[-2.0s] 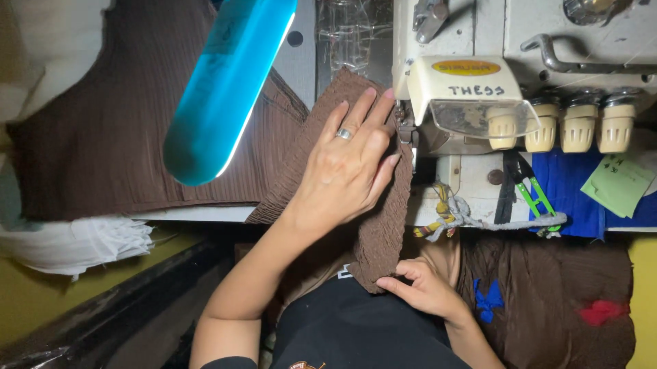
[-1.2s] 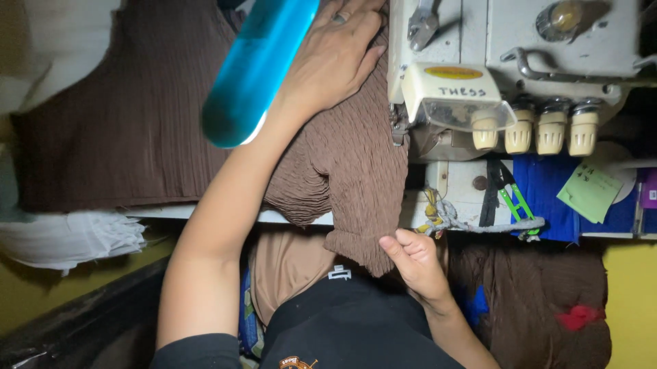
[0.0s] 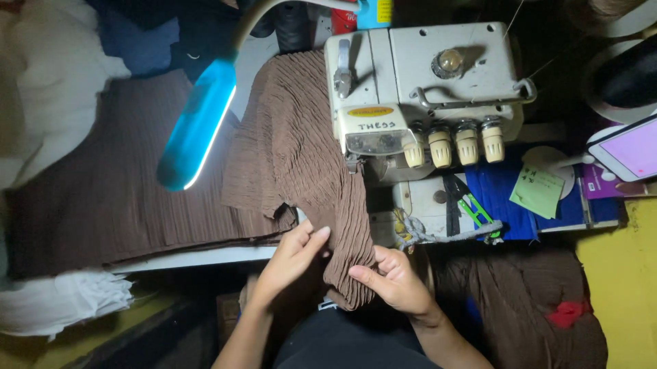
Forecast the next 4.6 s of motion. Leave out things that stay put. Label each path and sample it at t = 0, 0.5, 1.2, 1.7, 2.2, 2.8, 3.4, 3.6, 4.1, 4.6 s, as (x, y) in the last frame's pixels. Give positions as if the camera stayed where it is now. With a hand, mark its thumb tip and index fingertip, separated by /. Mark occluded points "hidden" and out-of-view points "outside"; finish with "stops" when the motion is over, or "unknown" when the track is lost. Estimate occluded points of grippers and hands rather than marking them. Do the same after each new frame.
brown pleated garment piece: (303, 169) (302, 171) (308, 177) (298, 151) (307, 120) (293, 156) (283, 167) (280, 160) (298, 181) (272, 174)
left hand: (323, 232)/(325, 235) (338, 223)/(326, 193) (330, 148)/(323, 105) (320, 73)/(314, 50) (271, 45)/(262, 41) (269, 122)/(282, 101) (347, 208)/(356, 176) (343, 196)/(354, 173) (276, 147)/(259, 136) (114, 127)/(114, 107)
right hand: (353, 269)/(344, 257) (354, 279)/(357, 248) (349, 258)/(355, 230) (343, 212)/(343, 192) (324, 211)/(321, 192) (316, 204)/(310, 198) (356, 226)/(352, 219) (367, 215)/(363, 208) (344, 209)/(343, 201) (343, 215)/(346, 204)

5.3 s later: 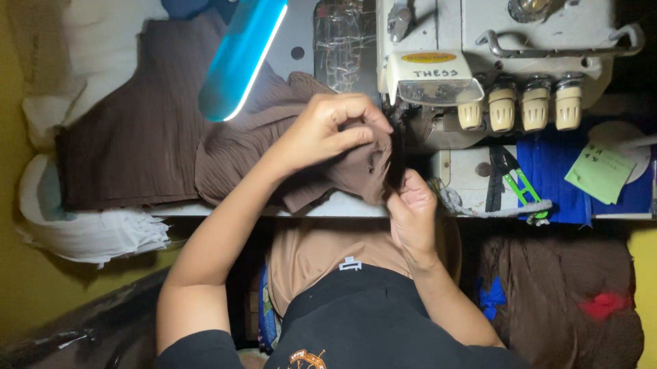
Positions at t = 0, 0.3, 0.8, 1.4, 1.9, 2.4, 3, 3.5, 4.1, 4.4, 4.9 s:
brown pleated garment piece: (277, 138) (278, 142) (277, 138) (293, 164) (287, 141) (290, 136) (276, 120) (270, 125) (250, 141) (281, 115) (229, 128)
green thread snips: (520, 184) (520, 184) (520, 184) (520, 184) (520, 184) (520, 184) (520, 184) (510, 193) (375, 124) (424, 185) (488, 173)
left hand: (384, 142)/(384, 133) (389, 129)/(371, 123) (393, 133)/(376, 125) (364, 120)/(349, 119) (378, 160)/(383, 134) (384, 162)/(378, 143) (368, 100)/(373, 56) (330, 44)/(321, 44) (295, 88)/(292, 87) (265, 79)/(274, 64) (77, 106)/(63, 71)
right hand: (378, 181)/(385, 172) (380, 188)/(387, 174) (395, 184)/(387, 171) (367, 184)/(365, 186) (379, 195)/(378, 200) (394, 186)/(387, 202) (442, 166)/(436, 184) (502, 203)/(519, 184) (378, 142)/(378, 125) (429, 199)/(439, 178) (483, 186)/(509, 168)

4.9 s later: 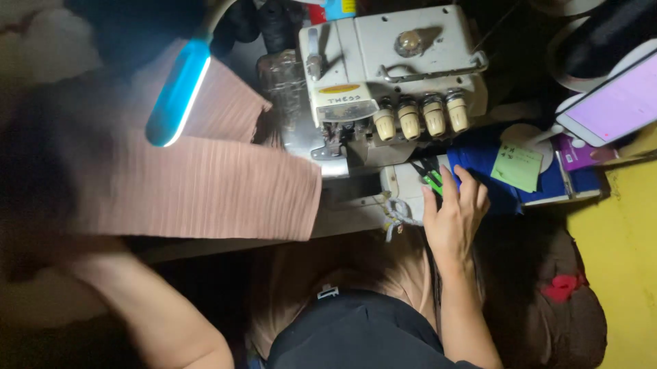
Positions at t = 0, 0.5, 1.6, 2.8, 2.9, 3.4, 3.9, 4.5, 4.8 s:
brown pleated garment piece: (195, 169) (176, 171) (315, 231) (324, 211) (319, 212) (333, 203) (319, 184) (295, 159) (300, 148)
left hand: (49, 162)/(36, 134) (246, 242)/(229, 223) (299, 130)/(275, 108) (313, 158)/(309, 146) (328, 179)/(321, 153) (329, 168)/(324, 145) (313, 114)/(301, 76) (299, 37)/(301, 41) (270, 18)/(269, 20)
right hand: (423, 188)/(438, 170) (326, 214)/(321, 204) (348, 249)/(338, 233) (353, 244)/(356, 253) (355, 252)/(353, 258) (364, 248)/(360, 251) (353, 240)/(343, 245) (349, 195)/(362, 212) (343, 193)/(335, 186)

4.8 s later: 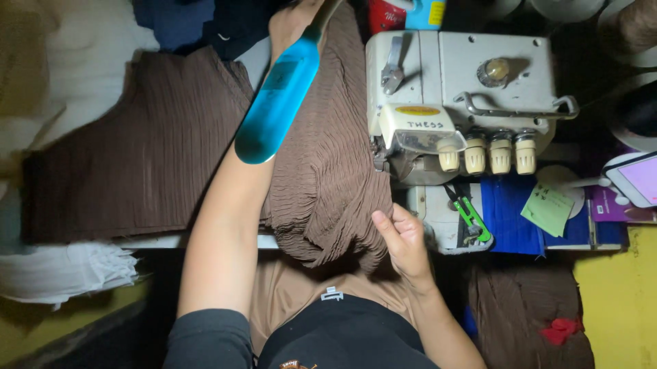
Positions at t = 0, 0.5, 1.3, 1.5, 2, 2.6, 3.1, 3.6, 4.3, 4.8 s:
brown pleated garment piece: (328, 154) (342, 188) (333, 192) (333, 187) (337, 167) (327, 131) (309, 145) (316, 156) (328, 167) (287, 166)
left hand: (325, 11)/(323, 13) (302, 188)/(320, 168) (365, 219)/(363, 179) (367, 198)/(361, 152) (360, 124)/(347, 81) (305, 62)/(329, 43) (270, 73)/(264, 66) (371, 208)/(384, 180) (325, 136)/(306, 118) unknown
right hand: (376, 215)/(366, 205) (352, 262)/(350, 257) (355, 281)/(357, 259) (356, 270)/(371, 244) (365, 229)/(370, 214) (350, 203)/(352, 183) (330, 201)/(342, 184) (377, 230)/(380, 223) (363, 210)/(361, 216) (364, 214)/(361, 215)

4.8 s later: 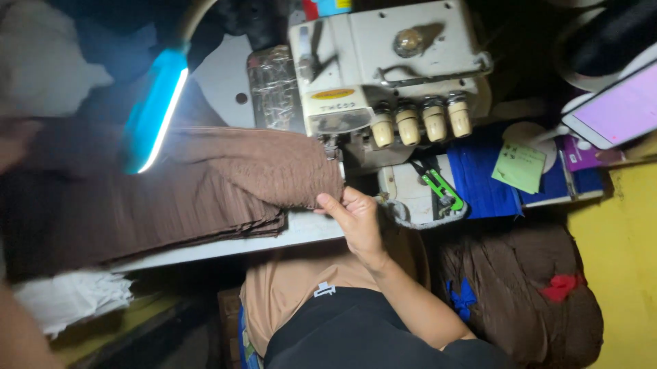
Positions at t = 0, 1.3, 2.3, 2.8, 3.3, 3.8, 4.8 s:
brown pleated garment piece: (236, 164) (259, 174) (261, 171) (250, 175) (245, 168) (247, 160) (232, 140)
green thread snips: (438, 186) (438, 186) (438, 186) (438, 186) (438, 186) (438, 186) (425, 189)
right hand: (320, 197)/(318, 198) (327, 198)/(330, 190) (335, 195)/(334, 191) (312, 201)/(309, 204) (335, 212)/(334, 216) (339, 199)/(338, 207) (423, 203)/(429, 182)

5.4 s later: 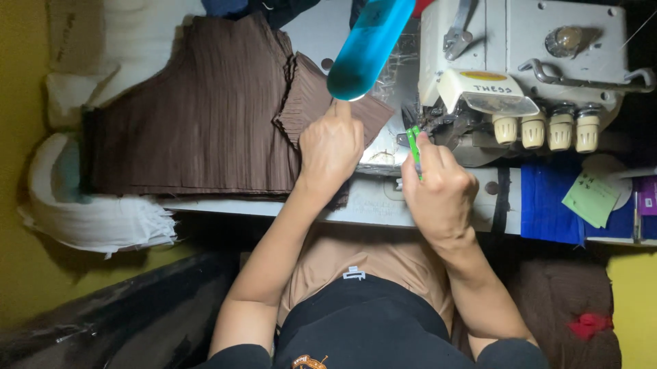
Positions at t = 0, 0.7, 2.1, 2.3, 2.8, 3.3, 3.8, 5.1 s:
brown pleated garment piece: (323, 108) (336, 138) (390, 229) (374, 245) (234, 123) (227, 107) (215, 112) (215, 112)
green thread snips: (414, 141) (512, 194) stops
left hand: (352, 120)/(348, 108) (393, 190)/(396, 189) (317, 254)/(318, 243) (306, 279)/(318, 261) (13, 121)/(1, 77) (66, 160)/(98, 132) (115, 192)/(132, 159) (497, 298)/(508, 269)
right hand: (417, 154)/(419, 139) (451, 215)/(488, 184) (448, 217)/(461, 210) (459, 239)/(469, 230) (401, 161)/(416, 177) (332, 162)/(312, 152) (391, 222)/(373, 211) (525, 266)/(532, 270)

